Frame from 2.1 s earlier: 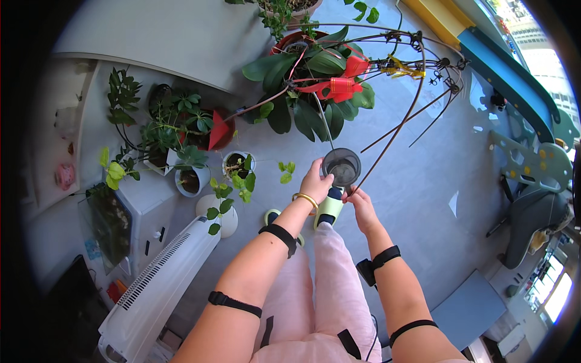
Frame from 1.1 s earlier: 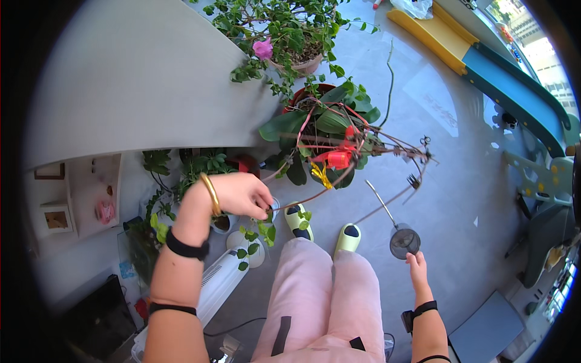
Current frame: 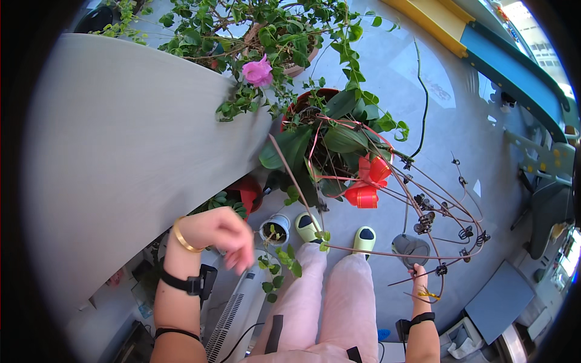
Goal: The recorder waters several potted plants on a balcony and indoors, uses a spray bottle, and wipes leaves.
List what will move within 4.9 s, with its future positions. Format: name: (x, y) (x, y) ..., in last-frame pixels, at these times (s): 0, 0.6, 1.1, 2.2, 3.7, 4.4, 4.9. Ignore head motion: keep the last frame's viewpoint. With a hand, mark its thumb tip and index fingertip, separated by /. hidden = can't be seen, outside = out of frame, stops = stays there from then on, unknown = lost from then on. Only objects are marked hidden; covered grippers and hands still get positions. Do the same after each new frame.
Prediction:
gray long-spout watering can: (410, 250) (408, 251) (404, 250) (410, 249) (500, 153) (482, 53) (424, 53)
left hand: (244, 245)/(246, 260) (297, 118)/(292, 114) (293, 112)/(290, 111) (293, 132)/(290, 124) (496, 193)/(500, 177) (503, 87)/(490, 78) (470, 95)/(459, 94)
right hand: (417, 264)/(412, 265) (415, 267)/(412, 268) (412, 265)/(407, 267) (420, 264)/(416, 263) (509, 164)/(504, 169) (493, 56)/(494, 63) (433, 48)/(433, 48)

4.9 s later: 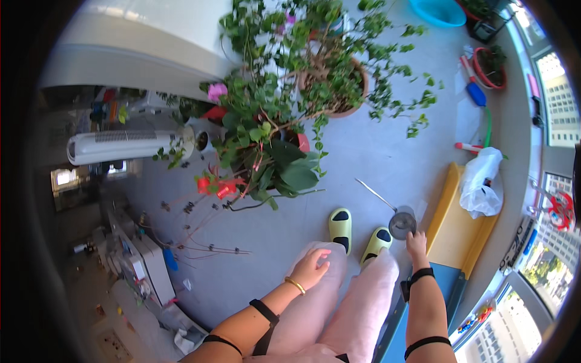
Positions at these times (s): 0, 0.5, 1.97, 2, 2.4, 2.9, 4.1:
gray long-spout watering can: (402, 224) (378, 189) hidden hidden hidden hidden hidden
white tissue: hidden hidden (183, 282) (183, 282) (183, 282) (183, 282) (195, 269)
left hand: (328, 264)/(329, 253) (334, 268)/(332, 259) (194, 293)/(194, 293) (190, 290)/(190, 291) (197, 286)/(195, 287) (203, 280)/(200, 278) (210, 285)/(209, 287)
right hand: (409, 233)/(414, 234) (391, 195)/(395, 194) (219, 238)/(222, 234) (215, 235)/(218, 232) (200, 250)/(202, 247) (200, 270)/(201, 268) (214, 266)/(213, 265)

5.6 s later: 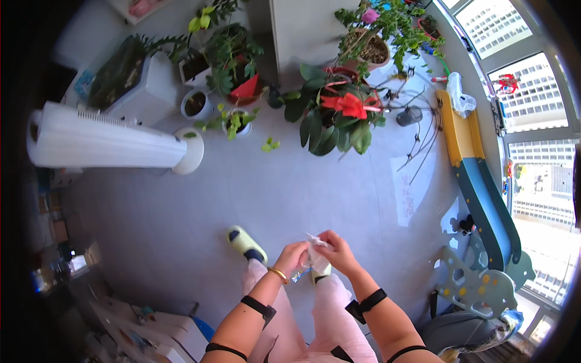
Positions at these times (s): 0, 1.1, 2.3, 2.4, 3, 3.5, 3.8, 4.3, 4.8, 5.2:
white tissue: (317, 254) (335, 69) (344, 90) (344, 90) (346, 87) (337, 89) (345, 89) (344, 92) (335, 89) (341, 86)
left hand: (307, 242)/(310, 251) (327, 76)/(318, 73) (336, 91)/(335, 88) (336, 92)/(335, 88) (337, 91)/(337, 86) (328, 88)/(325, 84) (340, 92)/(337, 89) (338, 92)/(336, 87) (328, 85)/(327, 81) (337, 86)/(338, 83)
right hand: (316, 247)/(319, 240) (334, 208)/(330, 209) (314, 213)/(307, 215) (313, 214)/(307, 216) (314, 211)/(308, 212) (311, 214)/(306, 215) (313, 217)/(307, 218) (311, 215)/(305, 217) (312, 212)/(306, 213) (311, 211)/(306, 212)

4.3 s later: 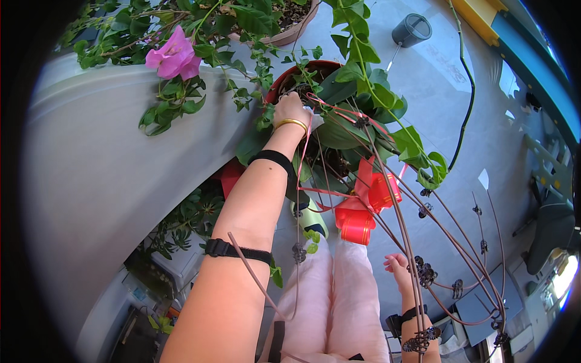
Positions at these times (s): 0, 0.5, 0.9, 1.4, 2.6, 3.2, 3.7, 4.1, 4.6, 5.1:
white tissue: (314, 118) (302, 146) (305, 130) (311, 123) (295, 152) (296, 147) (297, 143) (309, 135) (270, 156) (265, 235)
left hand: (305, 109)/(296, 105) (289, 139)/(281, 137) (298, 117)/(295, 112) (304, 119)/(305, 115) (287, 135)/(281, 134) (304, 109)/(302, 109) (289, 121)/(285, 121) (302, 110)/(298, 109) (263, 138)/(260, 134) (256, 215)/(254, 210)

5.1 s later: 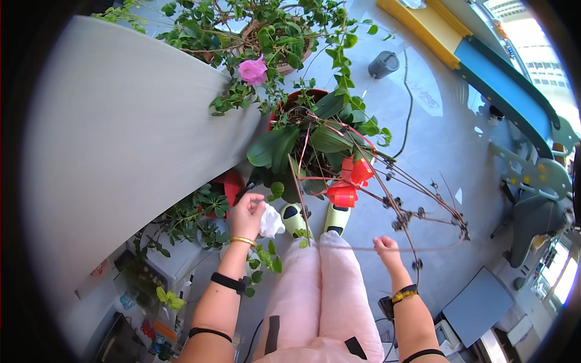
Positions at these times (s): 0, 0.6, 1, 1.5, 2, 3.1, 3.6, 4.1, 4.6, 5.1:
white tissue: (271, 221) (350, 243) (403, 216) (402, 239) (379, 252) outside outside outside outside hidden
small clear wrapper with blue and yellow print: hidden hidden (374, 253) (360, 276) (296, 359) outside hidden hidden hidden hidden
left hand: (264, 203)/(262, 199) (347, 240)/(344, 233) (362, 236)/(364, 234) (354, 277)/(346, 267) (298, 362)/(289, 356) outside outside outside outside outside
right hand: (375, 239)/(376, 247) (359, 246)/(356, 237) (411, 220)/(412, 212) (407, 246)/(406, 239) (371, 269)/(368, 265) outside outside outside outside outside

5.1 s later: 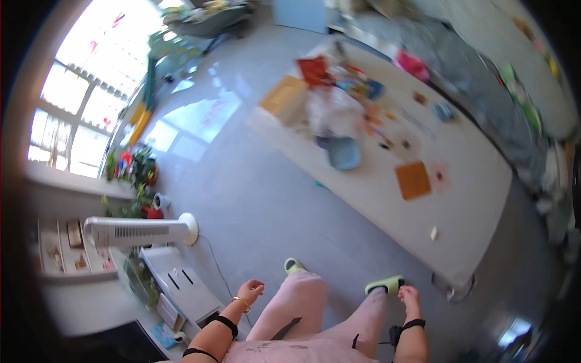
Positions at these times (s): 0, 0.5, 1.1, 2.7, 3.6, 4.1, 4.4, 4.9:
curved brown plant support wire: hidden hidden hidden hidden (140, 167) (140, 165) (140, 167) (129, 184)
left hand: (266, 286)/(266, 285) (192, 227)/(195, 227) (165, 207)/(168, 208) (150, 124)/(152, 128) (147, 141)/(149, 146) (150, 137)/(151, 143) (149, 142)/(149, 147) (145, 148)/(144, 153)
right hand: (405, 290)/(403, 289) (317, 191)/(315, 191) (210, 105)/(210, 106) (139, 127)/(140, 128) (142, 160)/(139, 164) (140, 164)/(141, 165) (141, 163)/(141, 165) (139, 169)/(141, 169)

